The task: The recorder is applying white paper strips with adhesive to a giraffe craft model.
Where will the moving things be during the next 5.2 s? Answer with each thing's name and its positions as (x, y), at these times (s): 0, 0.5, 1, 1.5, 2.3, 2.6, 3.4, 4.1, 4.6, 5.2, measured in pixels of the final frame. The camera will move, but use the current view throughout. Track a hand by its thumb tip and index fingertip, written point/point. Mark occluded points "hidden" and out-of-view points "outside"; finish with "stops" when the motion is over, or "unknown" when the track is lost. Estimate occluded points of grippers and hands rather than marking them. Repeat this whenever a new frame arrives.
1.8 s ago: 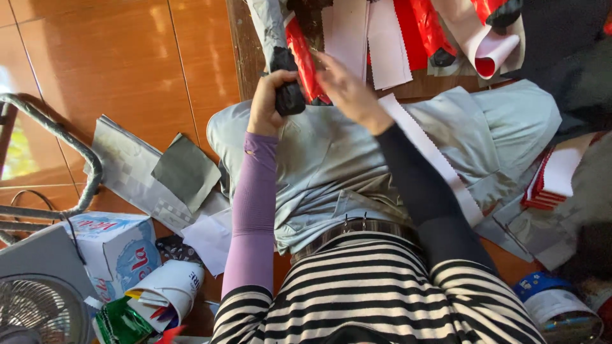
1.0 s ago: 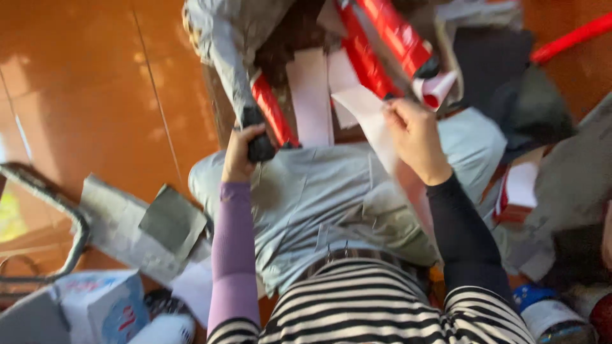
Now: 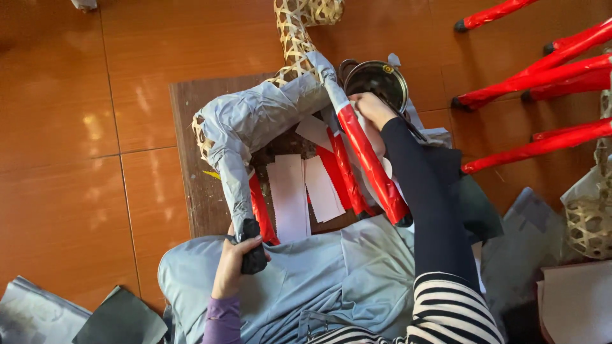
woven bamboo giraffe model with red legs: (270, 110) (273, 125) (250, 152) (247, 172) (248, 176) (248, 176) (262, 141) (256, 133) (256, 140) (272, 141)
long red and white paper strip: (373, 139) (406, 181) (349, 220) (340, 237) (331, 225) (335, 222) (326, 240) (316, 212) (259, 225) (154, 235)
left hand: (258, 238)/(253, 223) (271, 228)/(264, 215) (258, 206)/(264, 197) (228, 261)/(247, 247) (239, 240)/(247, 239) (244, 235)/(248, 232) (276, 238)/(268, 225) (271, 226)/(260, 219) (247, 245)/(254, 227) (185, 207)/(149, 207)
right hand: (353, 101)/(346, 102) (408, 157)/(396, 140) (275, 239)/(262, 228) (271, 249)/(251, 241) (295, 233)/(291, 230) (294, 233)/(290, 228) (293, 231)/(290, 225) (266, 205)/(266, 212) (257, 200)/(250, 207) (273, 231)/(273, 211)

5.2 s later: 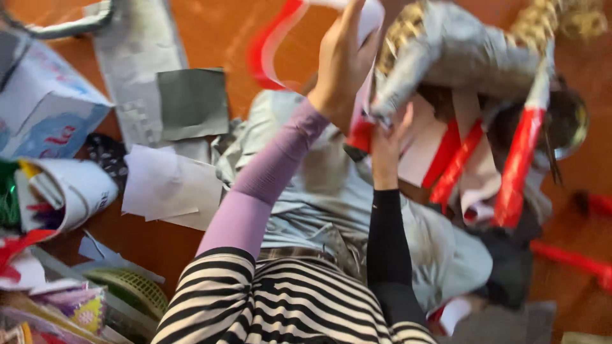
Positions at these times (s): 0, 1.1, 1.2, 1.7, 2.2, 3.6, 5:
woven bamboo giraffe model with red legs: (469, 55) (416, 58) (412, 60) (420, 63) (481, 66) (484, 66) (489, 60)
long red and white paper strip: (363, 24) (431, 132) (428, 129) (409, 141) (407, 12) (378, 120) (372, 132)
left hand: (378, 33)/outside (377, 131)/(370, 112) (375, 131)/(368, 112) (377, 145)/(366, 95) (420, 78)/(451, 43) (397, 82)/(397, 25) (401, 127)/(399, 66)
right hand: (374, 131)/(389, 116) (396, 135)/(383, 137) (392, 121)/(378, 124) (383, 101)/(371, 104) (395, 109)/(409, 99) (403, 88)/(382, 86) (409, 70)/(391, 72)

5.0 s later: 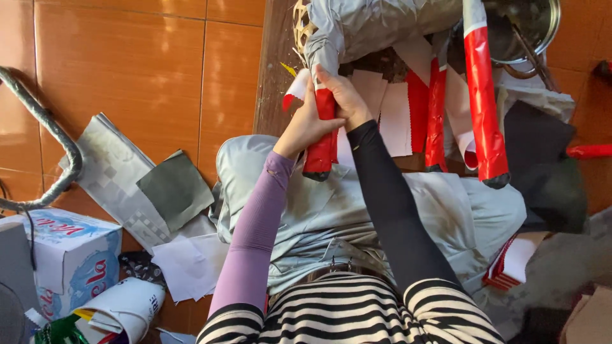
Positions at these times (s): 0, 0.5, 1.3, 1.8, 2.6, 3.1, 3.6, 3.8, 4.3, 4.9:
woven bamboo giraffe model with red legs: (382, 21) (375, 25) (367, 42) (361, 38) outside (175, 38) (183, 40) (192, 41) (237, 61) (239, 78)
long red and white paper strip: (322, 139) (312, 152) (309, 144) (304, 152) (204, 126) (179, 140) (180, 140) (181, 137) (171, 134) (167, 137)
left hand: (341, 122)/(310, 72) (339, 88)/(311, 55) (311, 79)/(320, 51) (323, 49)/(321, 39) (249, 155)/(234, 114) (219, 167)/(196, 143) (211, 169)/(188, 140) (214, 169)/(189, 139) (160, 186)/(192, 146) (301, 169)/(304, 169)
right hand: (321, 69)/(311, 77) (328, 80)/(306, 72) (335, 88)/(309, 91) (322, 110)/(298, 117) (331, 159)/(298, 99) (269, 141)/(262, 119) (271, 161)/(266, 125) (275, 158)/(273, 125) (306, 129)/(282, 107) (320, 195)/(321, 165)

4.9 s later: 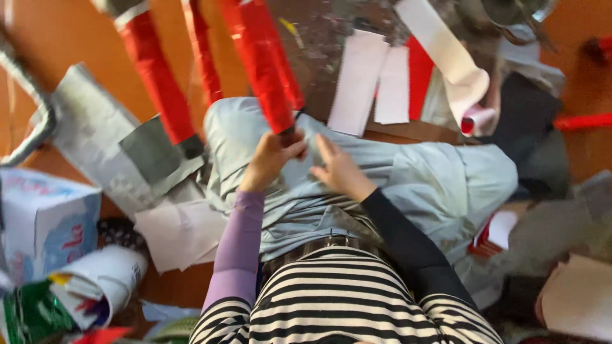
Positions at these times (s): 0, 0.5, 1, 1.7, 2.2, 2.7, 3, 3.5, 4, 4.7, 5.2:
woven bamboo giraffe model with red legs: (244, 24) outside stops
red and white paper strip with serrated edge: (464, 81) (464, 77) (452, 63) (479, 62) (370, 153) (361, 163) (366, 163) (376, 159) (400, 163) (455, 139) (421, 145)
red and white paper strip with serrated edge: hidden hidden hidden hidden hidden hidden hidden hidden (326, 110) (380, 122) (374, 118)
left hand: (298, 139)/(300, 139) (348, 133)/(346, 130) (341, 130)/(341, 125) (340, 142)/(340, 132) (369, 149)/(377, 126) (365, 144)/(367, 137) (372, 147)/(373, 141) (377, 138)/(372, 134) (370, 139)/(367, 136) (351, 138)/(355, 123) (353, 116)/(352, 108)
right hand: (312, 169)/(316, 138) (443, 109)/(450, 107) (436, 100)/(440, 95) (492, 29)/(490, 24) (369, 143)/(353, 103) (366, 139)/(369, 136) (374, 136)/(374, 139) (387, 121)/(384, 127) (405, 119)/(404, 122) (470, 102)/(476, 100) (433, 119)/(435, 117)

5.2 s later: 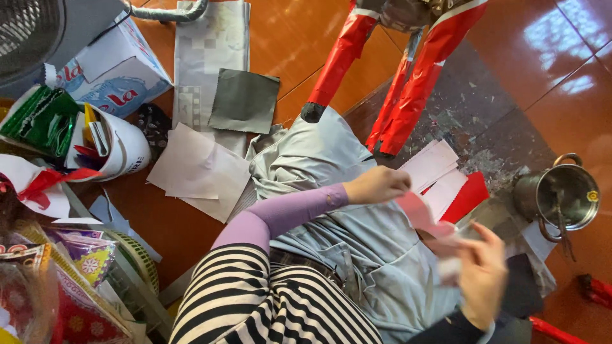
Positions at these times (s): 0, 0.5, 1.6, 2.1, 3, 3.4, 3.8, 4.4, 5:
red and white paper strip with serrated edge: (447, 253) (411, 214) (412, 169) (404, 180) (413, 169) (414, 172) (409, 173) (412, 168) (415, 157)
red and white paper strip with serrated edge: (413, 207) (403, 220) (449, 131) (461, 143) (478, 138) stops
wooden glue brush: (563, 226) (563, 226) (541, 221) (537, 238) (527, 225) (448, 164) (437, 168) (473, 150) (438, 161)
left hand: (404, 194)/(407, 188) (417, 203)/(436, 187) (391, 183)/(393, 175) (383, 191)/(388, 178) (389, 185)/(387, 182) (387, 191)/(395, 187) (382, 192)/(392, 192) (376, 192)/(387, 191) (377, 188)/(388, 189)
right hand: (462, 242)/(464, 242) (425, 198)/(437, 193) (520, 243)/(556, 236) (530, 265)/(546, 253) (503, 252)/(496, 244) (434, 199)/(446, 184) (418, 204)/(434, 188) (452, 180)/(468, 166) (413, 192)/(431, 180)

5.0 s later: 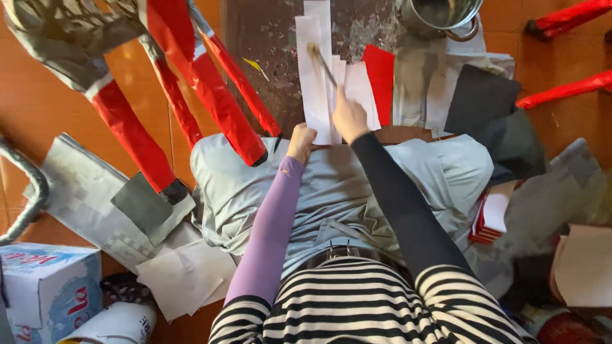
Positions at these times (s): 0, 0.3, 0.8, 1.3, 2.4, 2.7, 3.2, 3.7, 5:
red and white paper strip with serrated edge: (313, 81) (313, 86) (314, 91) (312, 93) (295, 122) (258, 173) (170, 82) (126, 57) (126, 47)
wooden glue brush: (326, 69) (341, 72) (338, 165) (351, 160) (415, 55) stops
left hand: (315, 135)/(324, 125) (316, 132)/(322, 124) (308, 121)/(319, 119) (305, 118)/(319, 113) (302, 144)/(304, 121) (260, 167)/(274, 155) (147, 121)/(155, 110) (39, 108)/(39, 105) (97, 55)/(81, 46)
right hand: (339, 108)/(342, 85) (347, 90)/(347, 74) (363, 200)/(355, 180) (366, 190)/(366, 183) (303, 166)/(305, 154) (260, 230)/(260, 224) (152, 66)/(147, 65) outside (145, 13)/(146, 21)

